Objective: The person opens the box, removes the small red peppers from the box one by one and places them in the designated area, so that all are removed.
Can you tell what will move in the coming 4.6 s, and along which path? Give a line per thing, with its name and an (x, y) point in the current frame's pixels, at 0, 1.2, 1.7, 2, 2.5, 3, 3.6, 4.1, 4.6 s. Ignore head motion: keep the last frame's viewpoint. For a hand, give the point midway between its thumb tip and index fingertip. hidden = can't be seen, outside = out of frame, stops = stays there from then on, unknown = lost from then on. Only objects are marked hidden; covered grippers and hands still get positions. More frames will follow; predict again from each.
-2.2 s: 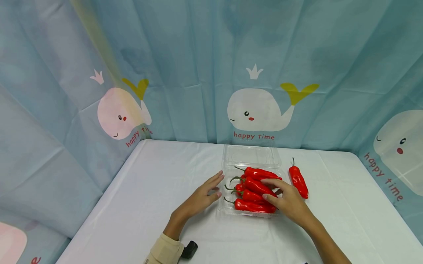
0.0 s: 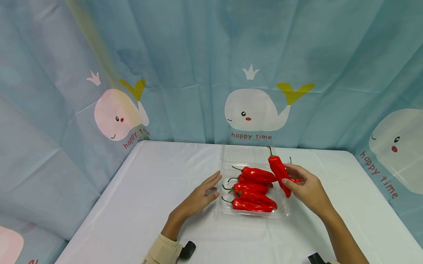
red chili pepper: (280, 172) (298, 168) (304, 170) (307, 171) (310, 173) (310, 175) (310, 177) stops
right hand: (281, 173) (299, 169) (307, 170) (310, 171) (314, 174) (315, 176) (315, 180) (315, 181) (318, 180)

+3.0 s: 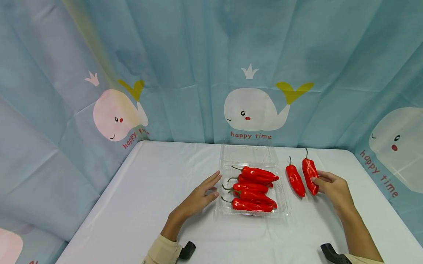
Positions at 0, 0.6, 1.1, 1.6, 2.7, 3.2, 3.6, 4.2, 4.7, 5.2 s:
right hand: (315, 175) (314, 179) (315, 180) (318, 179) (316, 169) (304, 168) (293, 169) (279, 176) (269, 183) (262, 188)

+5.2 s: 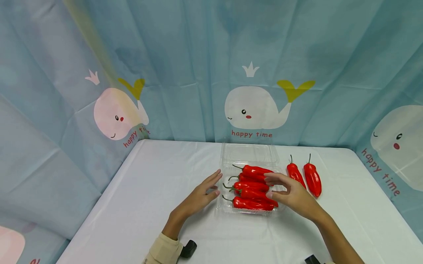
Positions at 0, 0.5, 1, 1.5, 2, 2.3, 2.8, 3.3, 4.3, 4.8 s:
red chili pepper: (256, 197) (256, 197) (256, 197) (256, 195) (256, 195) (256, 195) (256, 195) (256, 195) (259, 186) (269, 181)
right hand: (262, 187) (257, 192) (254, 196) (252, 198) (252, 199) (252, 199) (252, 198) (254, 196) (259, 189) (268, 181)

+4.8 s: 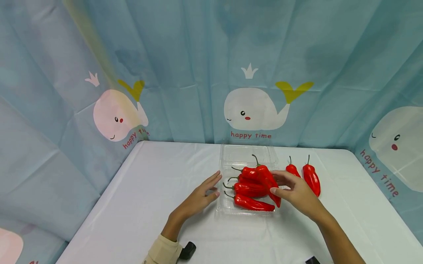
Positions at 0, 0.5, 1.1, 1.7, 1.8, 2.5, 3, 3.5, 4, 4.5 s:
red chili pepper: (268, 182) (278, 178) (292, 174) (306, 171) (308, 172) (320, 172) (325, 174) (328, 177) (328, 179) (328, 181)
right hand: (267, 182) (278, 176) (293, 170) (308, 169) (310, 169) (321, 169) (327, 171) (334, 175) (335, 178) (334, 180)

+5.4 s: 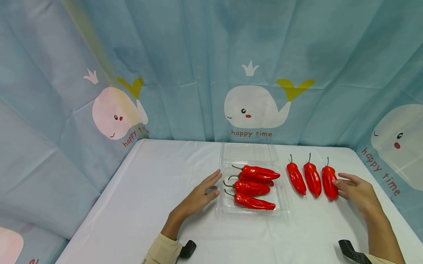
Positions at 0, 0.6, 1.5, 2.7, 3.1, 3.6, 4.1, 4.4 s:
right hand: (339, 178) (339, 171) (314, 166) (282, 174) (274, 179) (266, 185) (258, 191) (255, 193)

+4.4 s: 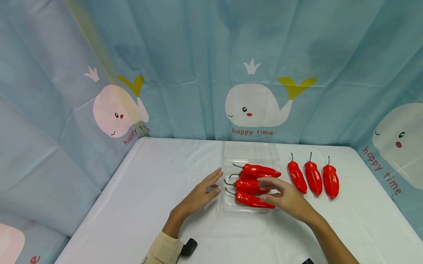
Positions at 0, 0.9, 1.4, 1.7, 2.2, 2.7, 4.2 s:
red chili pepper: (254, 201) (253, 201) (253, 201) (254, 202) (253, 202) (255, 196) (267, 184)
right hand: (256, 191) (251, 197) (251, 198) (251, 198) (252, 198) (255, 194) (267, 184)

